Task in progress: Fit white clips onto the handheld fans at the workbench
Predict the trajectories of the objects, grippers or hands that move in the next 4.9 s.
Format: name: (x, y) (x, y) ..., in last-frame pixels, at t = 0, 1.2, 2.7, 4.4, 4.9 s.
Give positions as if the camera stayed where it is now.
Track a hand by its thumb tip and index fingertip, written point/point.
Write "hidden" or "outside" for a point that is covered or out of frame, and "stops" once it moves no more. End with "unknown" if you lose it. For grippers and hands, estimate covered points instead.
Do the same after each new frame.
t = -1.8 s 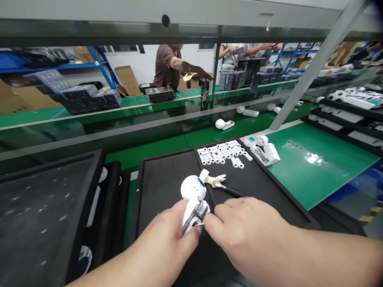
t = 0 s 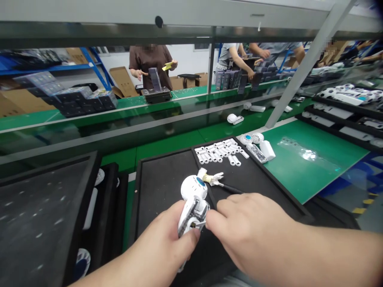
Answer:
white handheld fan: (193, 204) (195, 208) (182, 199) (150, 146) (150, 146)
small metal pry tool: (202, 223) hidden (199, 209) hidden (234, 178)
left hand: (197, 227)/(198, 228) (198, 232)/(197, 234) (199, 211)/(192, 203) outside outside
right hand: (230, 229)/(223, 234) (218, 247)/(210, 239) (211, 210)/(208, 214) unknown

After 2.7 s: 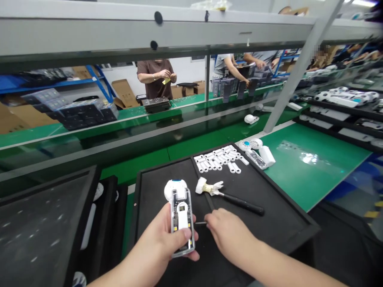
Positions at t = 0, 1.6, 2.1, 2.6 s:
white handheld fan: (180, 215) (148, 162) stops
white handheld fan: hidden outside outside (48, 252)
small metal pry tool: (200, 222) hidden (235, 188) (235, 188)
left hand: (198, 228)/(192, 218) outside outside (56, 259)/(76, 227)

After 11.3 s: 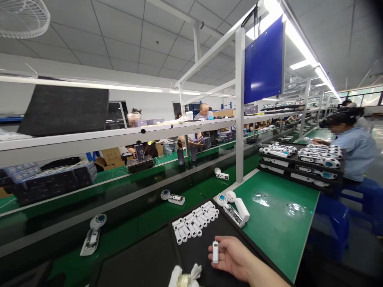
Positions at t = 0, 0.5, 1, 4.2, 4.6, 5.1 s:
white plastic clip: (215, 252) (206, 264) outside hidden hidden hidden
white plastic clip: hidden hidden hidden (210, 237) (198, 256) outside
right hand: (217, 244)/(215, 237) (206, 257)/(207, 253) outside/(171, 283) (218, 239)/(211, 227) unknown

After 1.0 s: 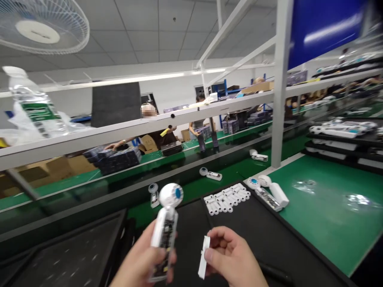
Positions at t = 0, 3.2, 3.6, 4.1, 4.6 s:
white plastic clip: hidden (239, 213) (228, 225) (204, 253) (187, 249)
right hand: (203, 252)/(206, 240) (247, 215)/(240, 204) unknown

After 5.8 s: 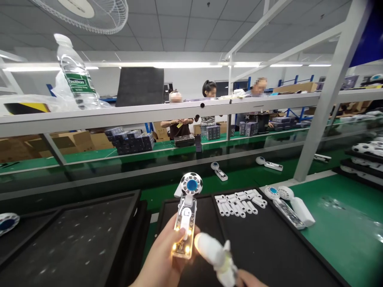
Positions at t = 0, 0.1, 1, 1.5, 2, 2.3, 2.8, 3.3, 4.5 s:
soccer-ball pattern handheld fan: (187, 215) (188, 213) (191, 225) (225, 263) (224, 268) (222, 268) (221, 266) (221, 268) (217, 263)
small metal pry tool: hidden hidden outside (232, 208) outside outside outside outside (222, 286)
white plastic clip: (186, 222) (188, 220) (189, 238) outside outside outside outside outside (217, 283)
left hand: (188, 228)/(192, 216) (191, 230)/(192, 214) (194, 235)/(196, 236) outside outside/(229, 282) outside/(230, 284) outside outside (219, 284)/outside

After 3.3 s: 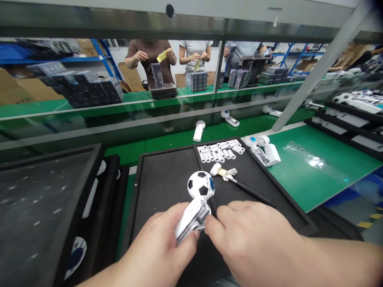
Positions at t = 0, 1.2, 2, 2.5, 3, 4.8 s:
soccer-ball pattern handheld fan: (196, 206) (194, 202) (193, 199) (194, 201) (194, 203) (156, 133)
small metal pry tool: (202, 227) (196, 222) (197, 220) (199, 224) (195, 224) hidden
white plastic clip: (195, 227) (192, 221) (191, 219) (192, 222) (191, 223) hidden
left hand: (197, 228)/(200, 227) (193, 222)/(196, 222) (192, 224)/(197, 220) (193, 227)/(197, 220) (191, 228)/(194, 226) outside
right hand: (229, 233)/(220, 238) (226, 230)/(214, 231) (226, 233)/(214, 232) (226, 229)/(215, 234) (223, 239)/(212, 237) unknown

